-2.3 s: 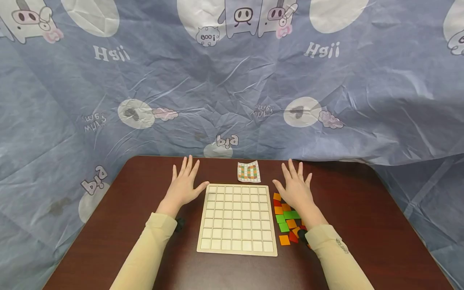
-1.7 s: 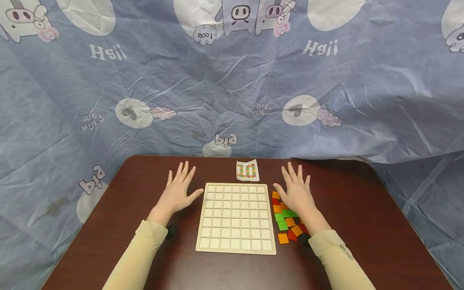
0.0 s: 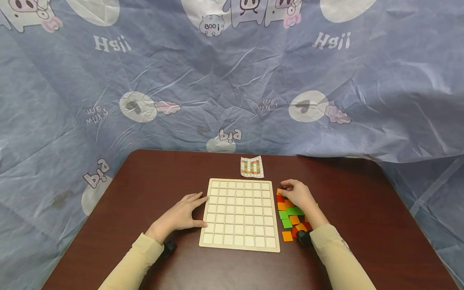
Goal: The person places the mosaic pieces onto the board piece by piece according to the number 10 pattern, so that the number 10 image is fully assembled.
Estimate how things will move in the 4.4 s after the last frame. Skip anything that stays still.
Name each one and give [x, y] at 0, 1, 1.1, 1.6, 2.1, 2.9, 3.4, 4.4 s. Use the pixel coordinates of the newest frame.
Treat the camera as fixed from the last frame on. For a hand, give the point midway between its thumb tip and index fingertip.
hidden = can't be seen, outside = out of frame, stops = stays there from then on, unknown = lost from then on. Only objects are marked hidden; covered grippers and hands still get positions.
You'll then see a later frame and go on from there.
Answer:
orange square tile: [280, 192] [280, 192] [281, 191] [257, 184] [225, 187] [216, 189] stops
right hand: [285, 188] [285, 192] [285, 192] [262, 186] [231, 187] [222, 188] [220, 191] [257, 182]

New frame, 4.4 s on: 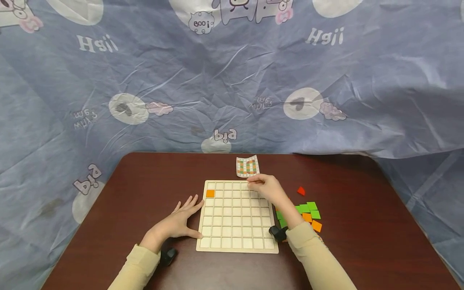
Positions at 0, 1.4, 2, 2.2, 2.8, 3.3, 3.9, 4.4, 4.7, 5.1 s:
orange square tile: [287, 203] [287, 203] [288, 202] [285, 195] [241, 186] [221, 189] [219, 192] stops
right hand: [253, 182] [290, 205] [292, 201] [289, 195] [247, 185] [226, 188] [224, 190] [223, 193] [226, 191] [242, 183]

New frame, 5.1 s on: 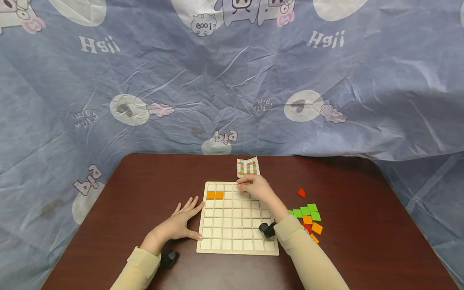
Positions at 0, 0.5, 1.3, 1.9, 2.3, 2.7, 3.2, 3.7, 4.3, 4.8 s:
green square tile: [312, 208] [312, 208] [312, 208] [314, 207] [314, 207] [306, 199] [263, 196] [229, 198] [219, 201] [218, 203]
right hand: [243, 185] [286, 183] [315, 205] [318, 208] [319, 207] [310, 198] [269, 195] [235, 199] [225, 201] [225, 202]

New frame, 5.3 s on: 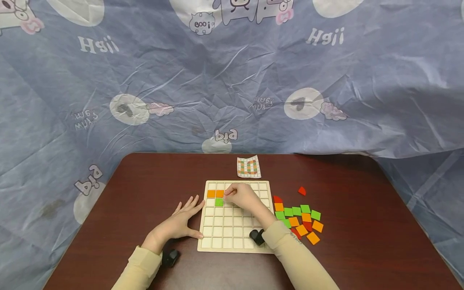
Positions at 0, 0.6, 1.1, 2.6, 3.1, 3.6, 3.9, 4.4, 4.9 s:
green square tile: [305, 209] [305, 209] [305, 209] [309, 209] [295, 197] [264, 196] [245, 199] [223, 207] [218, 210]
right hand: [230, 198] [270, 187] [303, 194] [312, 211] [300, 198] [269, 196] [251, 200] [229, 205] [224, 209]

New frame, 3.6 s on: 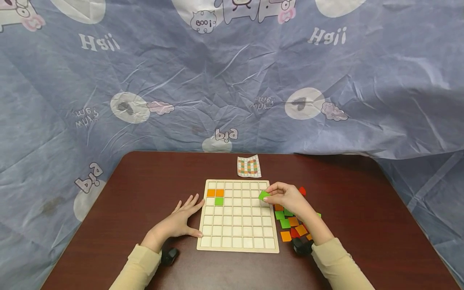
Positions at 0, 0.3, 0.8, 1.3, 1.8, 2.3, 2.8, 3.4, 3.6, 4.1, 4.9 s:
green square tile: [264, 196] [245, 199] [222, 206] [218, 209] stops
right hand: [269, 196] [251, 199] [229, 204] [224, 208] [225, 208] [230, 204] [267, 189] [297, 198] [302, 204] [301, 212] [302, 215]

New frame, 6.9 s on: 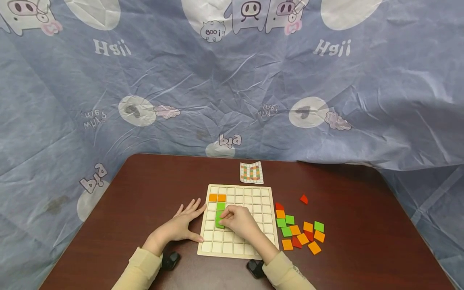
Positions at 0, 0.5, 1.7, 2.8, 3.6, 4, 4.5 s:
green square tile: [290, 219] [290, 219] [290, 219] [290, 219] [292, 220] [291, 221] [281, 210]
right hand: [224, 222] [224, 225] [269, 207] [294, 218] [295, 222] [295, 224] [284, 211]

